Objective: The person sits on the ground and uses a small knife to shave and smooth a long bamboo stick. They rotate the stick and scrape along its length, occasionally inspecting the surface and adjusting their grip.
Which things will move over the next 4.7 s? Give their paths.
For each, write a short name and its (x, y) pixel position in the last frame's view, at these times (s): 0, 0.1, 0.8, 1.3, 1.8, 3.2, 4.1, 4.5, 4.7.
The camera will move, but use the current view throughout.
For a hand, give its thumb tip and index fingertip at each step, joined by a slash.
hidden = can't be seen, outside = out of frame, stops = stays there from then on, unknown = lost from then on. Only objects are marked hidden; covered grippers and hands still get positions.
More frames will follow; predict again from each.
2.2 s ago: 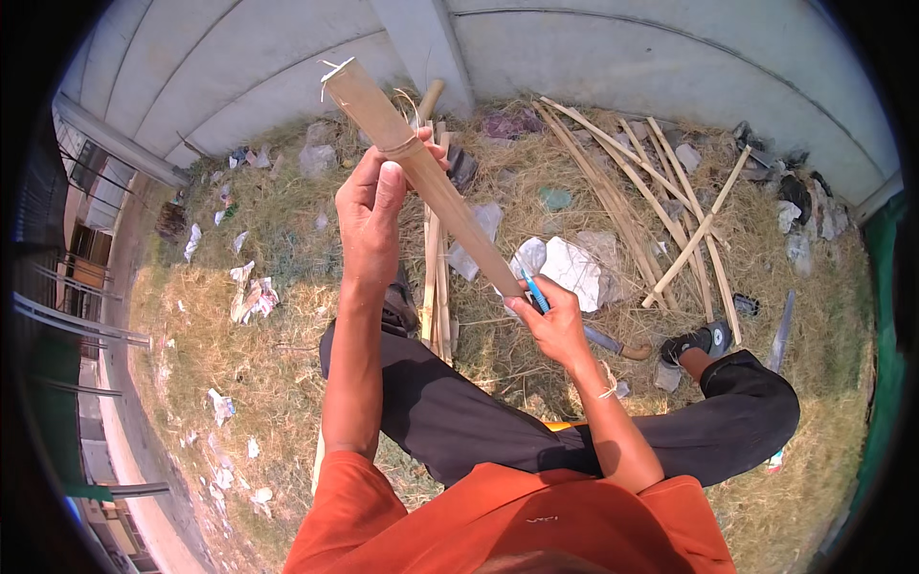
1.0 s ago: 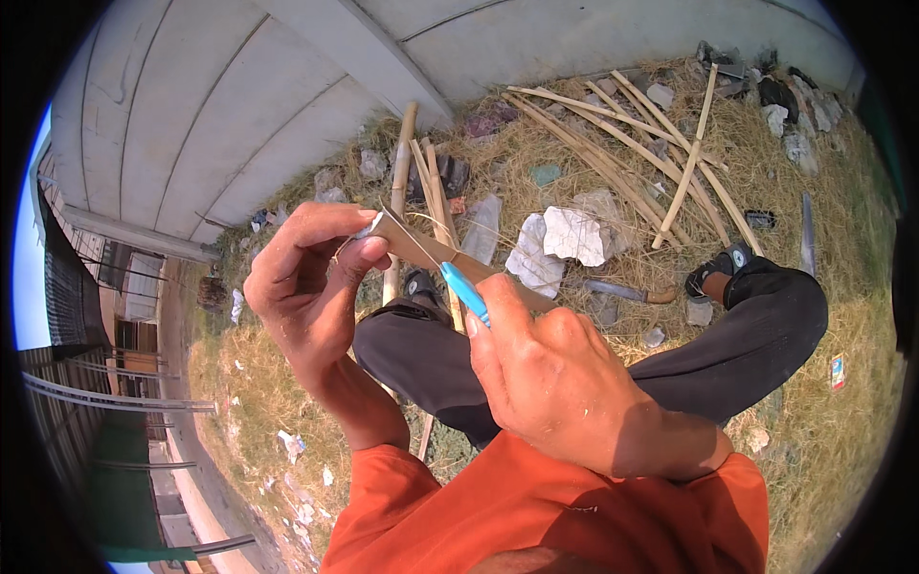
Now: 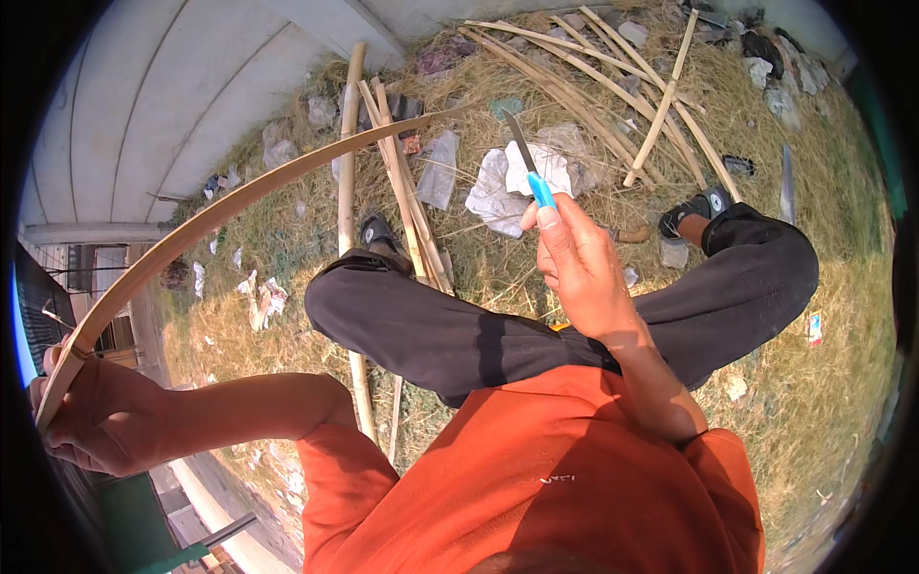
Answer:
long flat bamboo strip: (251, 191) (298, 213) (418, 175) (396, 176) (393, 169) (403, 180) (386, 157) (388, 168) (377, 171)
small knife with blue handle: (537, 184) (509, 199) (438, 222) (421, 231) (535, 197) (456, 230) (417, 185) (445, 175) (429, 181)
left hand: (75, 418)/(62, 387) (182, 319)/(161, 303) (364, 226)/(337, 221) (340, 230)/(314, 224) (324, 243)/(302, 245) (337, 247)/(320, 244) (319, 212)/(299, 212) (348, 215)/(322, 217) (352, 207)/(326, 207)
right hand: (538, 216)/(529, 237) (523, 226)/(514, 244) (446, 243)/(460, 224) (435, 242)/(455, 246) (530, 209)/(543, 220) (469, 233)/(481, 242) (431, 197)/(448, 216) (450, 191)/(470, 200) (446, 187)/(464, 199)

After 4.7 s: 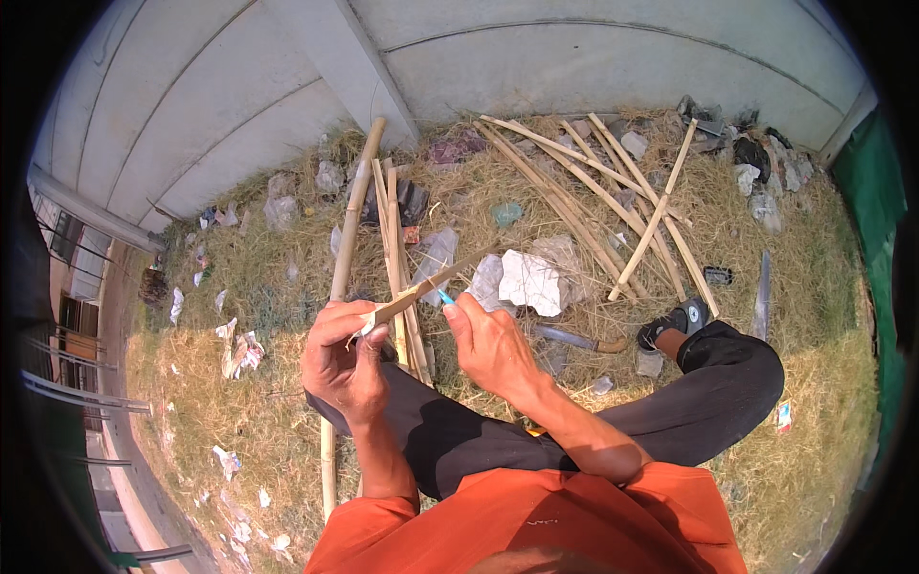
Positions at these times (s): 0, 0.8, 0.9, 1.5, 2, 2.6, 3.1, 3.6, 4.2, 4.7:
long flat bamboo strip: (412, 294) (348, 320) (310, 334) (343, 392) (390, 406) (322, 290) (311, 337) (341, 397) (332, 427) (331, 463)
small knife with blue handle: (444, 296) (525, 303) (514, 302) (456, 317) (491, 307) (519, 318) (372, 357) (449, 338) (345, 447) (522, 369)
left hand: (384, 322)/(360, 320) (212, 353)/(203, 332) (137, 368)/(137, 338) (114, 469)/(150, 421) (142, 498)/(217, 422) (74, 326)/(119, 271) (104, 421)/(128, 367) (173, 501)/(207, 460) (174, 519)/(209, 498) (188, 541)/(206, 511)
right hand: (460, 306)/(472, 316) (527, 308)/(532, 313) (522, 314)/(526, 327) (465, 331)/(479, 338) (488, 316)/(499, 331) (514, 314)/(520, 319) (392, 385)/(411, 391) (465, 359)/(483, 361) (368, 485)/(395, 470) (508, 370)/(520, 380)

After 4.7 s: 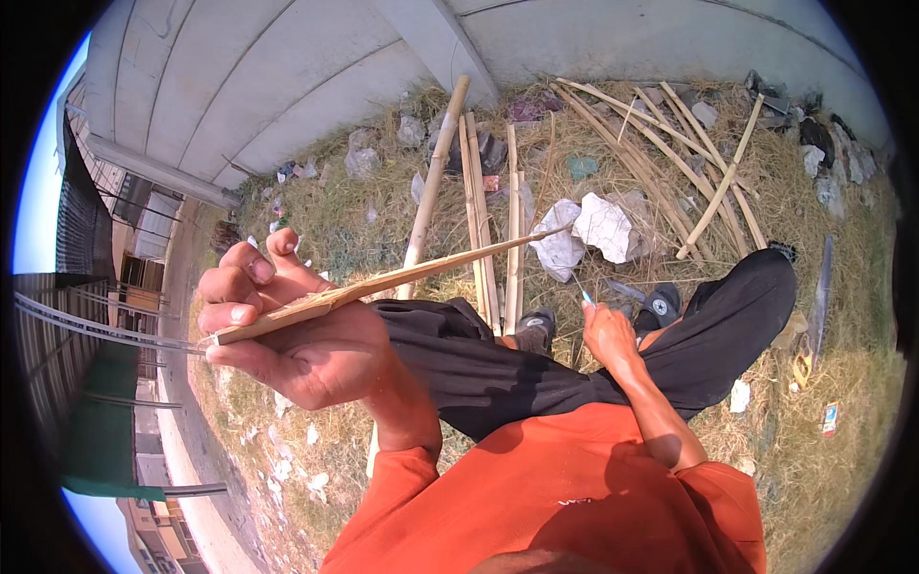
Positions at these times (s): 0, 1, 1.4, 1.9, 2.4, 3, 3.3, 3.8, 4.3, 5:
long flat bamboo strip: (395, 277) (397, 281) (422, 271) (400, 268) (418, 267) (457, 244) (450, 250) (451, 260) (462, 266) (415, 166)
small knife with blue handle: (586, 297) (428, 311) (622, 279) (412, 316) (500, 276) (486, 263) (508, 251) (523, 252) (556, 248) (556, 234)
left hand: (224, 342)/(259, 303) (237, 374)/(282, 318) (222, 358)/(262, 313) (225, 363)/(270, 311) (226, 362)/(268, 317) (219, 324)/(257, 262) (216, 333)/(257, 271) (223, 357)/(252, 288) (236, 398)/(268, 323) (202, 143)/(260, 91)
right hand: (573, 295)/(583, 310) (445, 333)/(474, 332) (611, 280)/(619, 296) (434, 343)/(462, 345) (502, 296)/(520, 305) (503, 277)/(514, 286) (519, 270)/(528, 289) (540, 261)/(550, 278) (561, 260)/(576, 275) (564, 235)/(560, 265)

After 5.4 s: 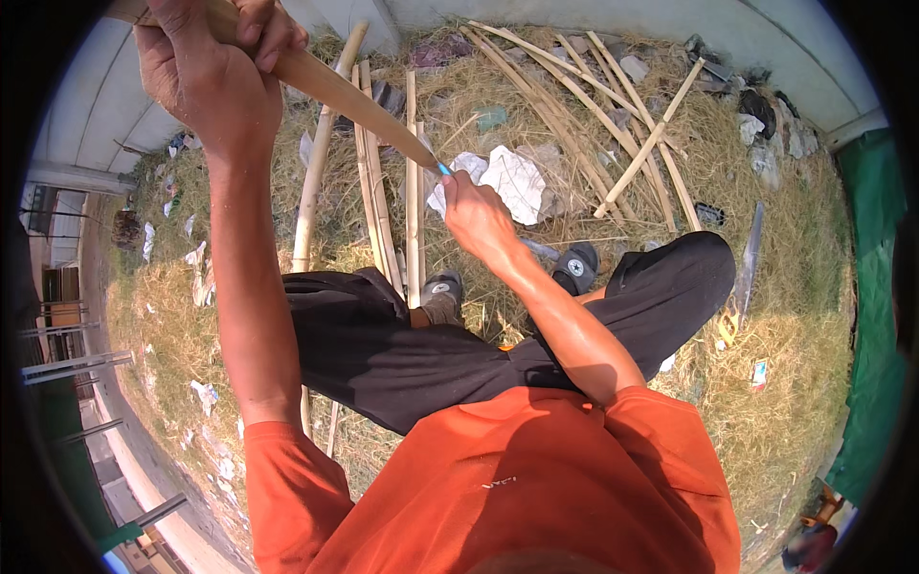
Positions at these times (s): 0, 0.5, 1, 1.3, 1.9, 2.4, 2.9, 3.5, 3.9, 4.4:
long flat bamboo strip: (323, 83) (375, 106) (325, 117) (335, 113) (316, 112) (318, 138) (320, 154) (314, 153) (329, 159) (316, 161)
small knife with blue handle: (444, 169) (461, 166) (442, 175) (452, 171) (436, 169) (505, 209) (437, 195) (457, 197) (481, 213) (469, 204)
right hand: (447, 187)/(458, 184) (468, 170)/(469, 189) (448, 189)/(460, 188) (452, 175)/(461, 182) (446, 191)/(454, 190) (499, 227)/(506, 226) (438, 210)/(449, 210) (458, 207)/(465, 203) (476, 221)/(482, 225) (465, 211)/(466, 220)

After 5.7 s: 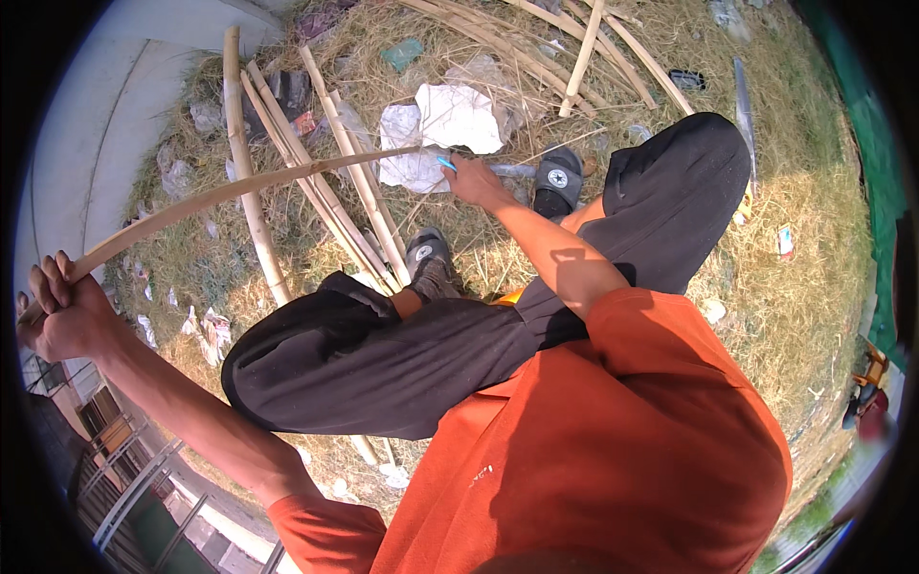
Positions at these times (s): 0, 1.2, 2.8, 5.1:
long flat bamboo strip: (223, 194) (235, 191) (204, 223) (228, 241)
small knife with blue handle: (445, 162) (429, 152) (394, 168) (430, 174)
right hand: (440, 164)/(448, 158) (436, 163)/(438, 159) (406, 175)/(410, 169) (440, 182)/(443, 177)

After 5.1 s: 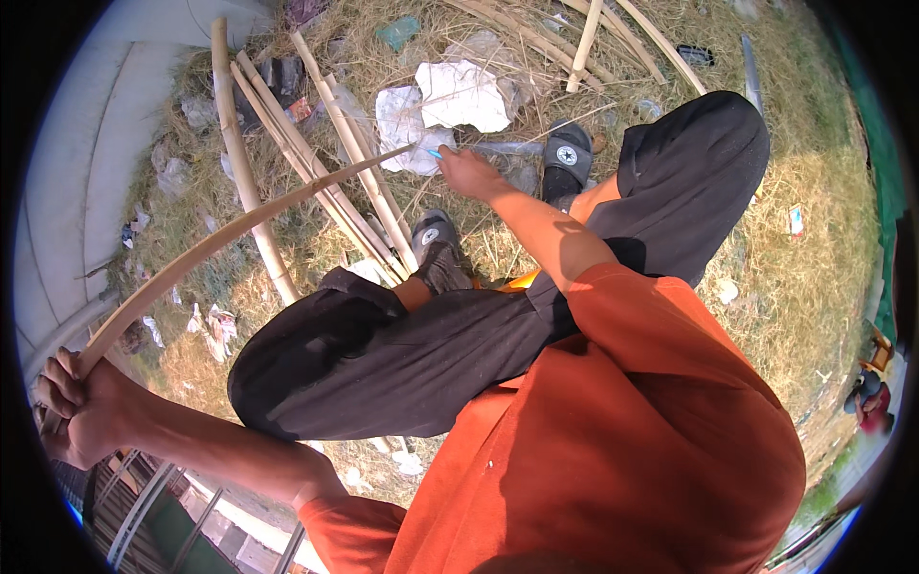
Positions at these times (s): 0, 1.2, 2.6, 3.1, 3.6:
long flat bamboo strip: (223, 237) (236, 231) hidden hidden (222, 267)
small knife with blue handle: (435, 155) (420, 151) (352, 186) (361, 172) (355, 184)
right hand: (446, 163)/(449, 157) (432, 159)/(434, 154) (377, 202)/(377, 190) (368, 189)/(375, 181) (378, 198)/(379, 191)

